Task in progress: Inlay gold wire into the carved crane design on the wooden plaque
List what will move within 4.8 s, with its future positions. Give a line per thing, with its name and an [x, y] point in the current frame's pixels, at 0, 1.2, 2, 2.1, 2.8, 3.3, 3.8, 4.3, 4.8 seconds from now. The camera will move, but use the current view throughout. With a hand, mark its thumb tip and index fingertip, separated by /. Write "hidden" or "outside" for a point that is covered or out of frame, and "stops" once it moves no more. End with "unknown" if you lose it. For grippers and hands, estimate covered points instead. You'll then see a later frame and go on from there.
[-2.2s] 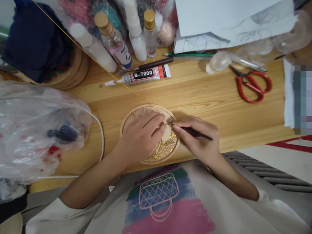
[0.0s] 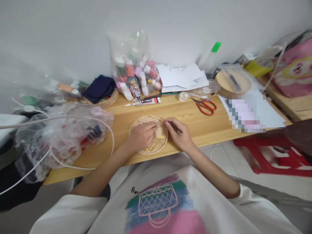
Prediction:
round wooden plaque with crane design: [149, 135] [149, 149] [153, 137] [153, 135] [153, 134] stops
black tweezers: [175, 127] [153, 106] [189, 101] [190, 100] [196, 98] [211, 119] [205, 122] stops
thin gold wire: hidden hidden [169, 108] [172, 107] [182, 103] [192, 117] [188, 120] stops
left hand: [152, 132]/[159, 129] [154, 146]/[160, 141] [158, 136]/[164, 133] [158, 134]/[164, 132] [169, 149]/[167, 139] [154, 154]/[161, 149] [164, 148]/[165, 141] [166, 149]/[165, 141] [168, 149]/[166, 141]
right hand: [166, 124]/[163, 124] [141, 104]/[139, 100] [174, 98]/[180, 98] [177, 98]/[182, 99] [184, 98]/[186, 97] [199, 113]/[203, 113] [194, 117]/[198, 117] stops

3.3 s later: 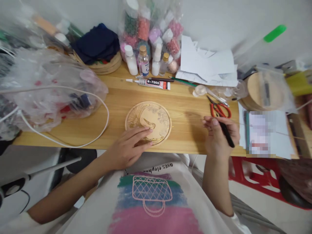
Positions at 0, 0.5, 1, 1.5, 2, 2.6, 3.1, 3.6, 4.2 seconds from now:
black tweezers: [225, 131] [215, 131] [213, 129] [214, 130] [216, 131] [215, 131] stops
thin gold wire: [203, 121] [196, 123] [194, 122] [195, 122] stops
left hand: [144, 147]/[153, 145] [157, 144]/[160, 136] [159, 146]/[160, 137] [161, 147]/[161, 136] [160, 146]/[160, 136] [160, 144]/[160, 133] [159, 144]/[159, 133] [162, 146]/[162, 135] [161, 146]/[160, 134]
right hand: [213, 119]/[217, 120] [204, 121]/[208, 123] [203, 120]/[208, 121] [204, 121]/[210, 121] [203, 121]/[208, 121] stops

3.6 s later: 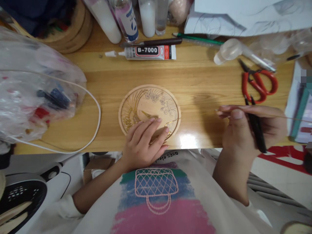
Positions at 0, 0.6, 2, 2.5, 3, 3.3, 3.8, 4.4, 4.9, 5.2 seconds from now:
black tweezers: [255, 125] [256, 125] [186, 145] [183, 137] [181, 137] [181, 136] stops
thin gold wire: [217, 109] [218, 108] [211, 125] [219, 120] [220, 123] [223, 125] [224, 117] [226, 118] stops
left hand: [169, 145]/[168, 131] [167, 144]/[166, 130] [168, 142]/[166, 130] [166, 139]/[166, 130] [162, 140]/[163, 129] [163, 140]/[164, 129] [163, 140]/[166, 129] [169, 145]/[166, 129] [168, 148]/[166, 129] [171, 150]/[168, 130]
right hand: [234, 109]/[244, 109] [234, 109]/[243, 108] [180, 139]/[168, 128] [180, 138]/[170, 129] stops

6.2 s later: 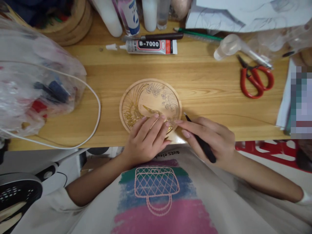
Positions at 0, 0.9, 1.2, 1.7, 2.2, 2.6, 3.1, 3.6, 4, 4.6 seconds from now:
black tweezers: [201, 140] [198, 121] [190, 123] [188, 120] [188, 120] [188, 124] [189, 125] [189, 124] [188, 127] [186, 134]
left hand: [172, 142]/[168, 125] [171, 139]/[167, 124] [170, 138]/[168, 125] [170, 137]/[167, 125] [169, 137]/[168, 125] [169, 137]/[169, 124] [169, 136]/[167, 124] [168, 136]/[168, 125] stops
right hand: [185, 133]/[175, 125] [178, 125]/[173, 118] [176, 126]/[172, 123] [175, 126]/[169, 125] [176, 127]/[168, 125] [176, 127]/[169, 126] [177, 128]/[172, 126] [175, 127]/[172, 126] [174, 126]/[169, 126] [173, 130]/[171, 127]

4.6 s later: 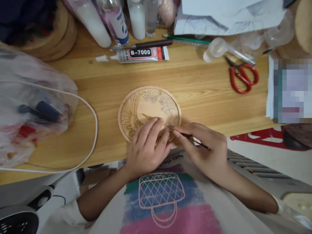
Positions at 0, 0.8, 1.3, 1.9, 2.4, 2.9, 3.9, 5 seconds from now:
black tweezers: [190, 138] [191, 137] [189, 141] [196, 134] [187, 136] [195, 132] [195, 96] [192, 105]
thin gold wire: hidden hidden hidden hidden [185, 132] [188, 126] [217, 91] [211, 94]
left hand: [169, 141]/[169, 129] [170, 142]/[169, 130] [169, 141]/[169, 130] [170, 142]/[170, 131] [166, 143]/[171, 133] [153, 141]/[153, 115] [162, 127]/[159, 94] [162, 127]/[163, 109]
right hand: [177, 135]/[174, 132] [178, 134]/[176, 133] [176, 134]/[173, 133] [186, 129]/[181, 127] [184, 131]/[177, 132] [188, 127]/[179, 125] [183, 95]/[177, 99] [182, 102]/[177, 105]

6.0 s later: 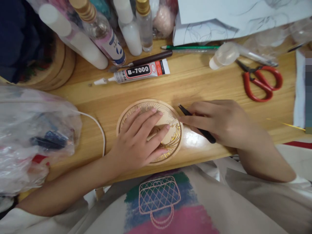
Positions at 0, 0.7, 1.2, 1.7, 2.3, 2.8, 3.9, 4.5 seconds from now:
black tweezers: [198, 125] [198, 124] [197, 125] [197, 125] [198, 125] [198, 125] [200, 123] [200, 138]
thin gold wire: [234, 118] [238, 118] [237, 118] [237, 118] [237, 118] [236, 118] [223, 115] hidden
right hand: [193, 119]/[180, 121] [192, 119]/[179, 119] [192, 120]/[180, 119] [190, 120]/[184, 121] [191, 119]/[184, 121] [192, 120]/[185, 122] [189, 122]/[182, 121] [188, 138]/[177, 132]

